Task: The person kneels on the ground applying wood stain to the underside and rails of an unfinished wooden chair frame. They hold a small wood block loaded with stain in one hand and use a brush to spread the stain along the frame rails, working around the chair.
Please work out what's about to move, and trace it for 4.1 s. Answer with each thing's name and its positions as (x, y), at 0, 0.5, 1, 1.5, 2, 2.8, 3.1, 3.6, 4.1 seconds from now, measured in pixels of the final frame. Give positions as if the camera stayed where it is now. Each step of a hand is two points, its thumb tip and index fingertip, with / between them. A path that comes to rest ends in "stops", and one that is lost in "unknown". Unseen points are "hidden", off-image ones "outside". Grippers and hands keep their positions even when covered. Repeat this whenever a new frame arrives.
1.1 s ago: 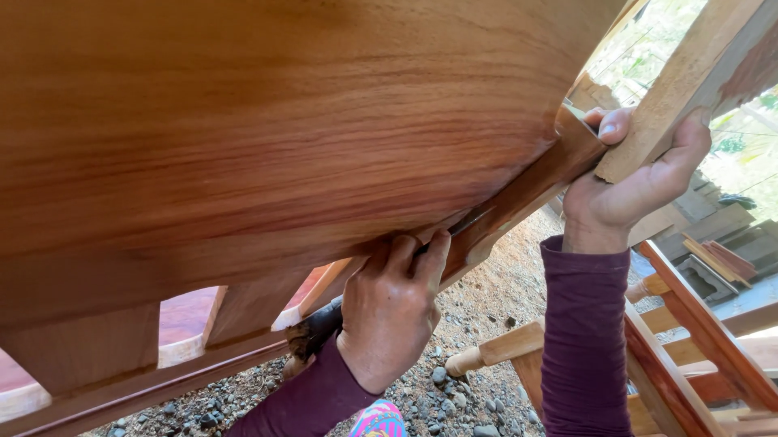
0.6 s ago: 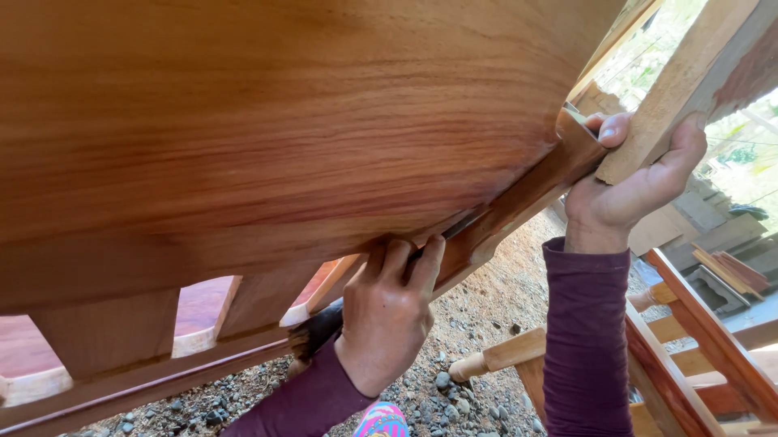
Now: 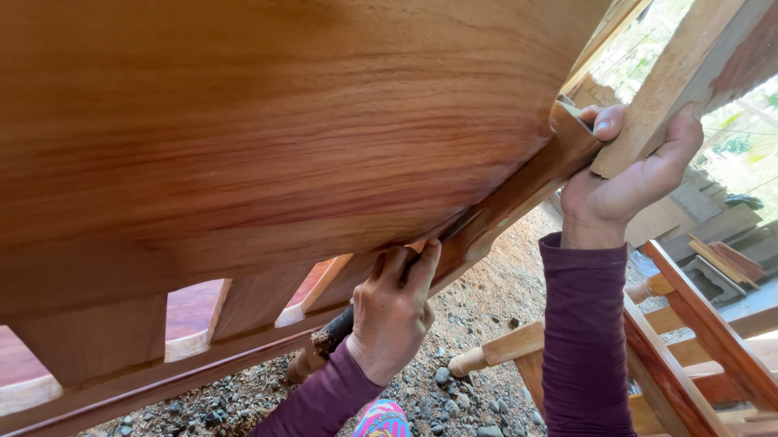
black-handled tool with thin metal blade: (348, 322) (338, 315) (327, 313) (323, 307) (333, 306) (315, 311) (336, 325) (352, 320) (360, 309)
left hand: (417, 297)/(433, 240) (419, 288)/(438, 232) (409, 281)/(433, 231) (411, 276)/(430, 225) (420, 277)/(436, 223) (396, 292)/(422, 245) (405, 298)/(423, 250) (419, 286)/(436, 240) (429, 286)/(438, 242)
right hand: (697, 124)/(646, 107) (699, 120)/(650, 105) (691, 123)/(640, 118) (691, 114)/(642, 102) (694, 110)/(651, 91) (696, 120)/(649, 99) (690, 122)/(653, 96) (696, 119)/(655, 97) (703, 126)/(665, 104)

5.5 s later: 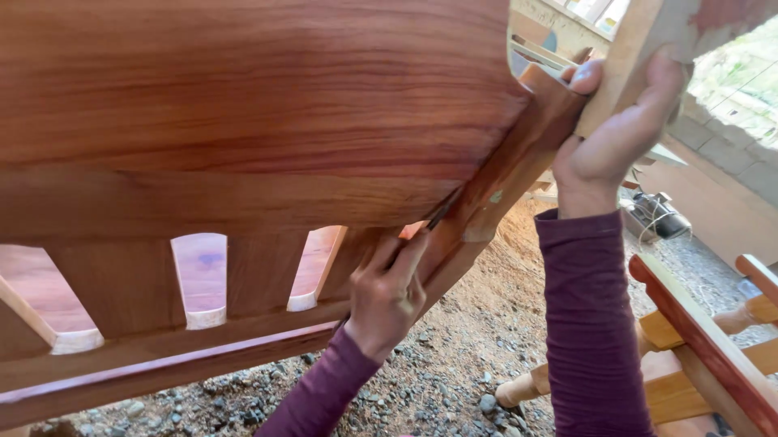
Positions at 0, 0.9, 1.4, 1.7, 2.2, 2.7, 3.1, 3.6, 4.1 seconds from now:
flat wood block with reddish stain paste: (671, 27) (510, 290) (481, 325) (478, 331) (480, 340) (485, 353) (482, 355) (490, 355) (487, 348)
black-handled tool with thin metal blade: (387, 269) (349, 337) (392, 346) (402, 368) (409, 383) (418, 358) (418, 331) (434, 334) (431, 351)
left hand: (410, 261)/(425, 237) (421, 343)/(442, 300) (448, 342)/(444, 313) (456, 364)/(451, 351) (466, 388)/(468, 368) (463, 354)/(458, 349) (462, 332)/(459, 327) (478, 341)/(475, 335) (480, 360)/(482, 343)
right hand: (677, 59)/(636, 55) (515, 344)/(522, 323) (483, 371)/(501, 350) (483, 376)/(503, 355) (487, 385)/(506, 363) (492, 394)/(506, 376) (491, 395)/(504, 375) (497, 394)/(510, 372) (490, 389)/(508, 367)

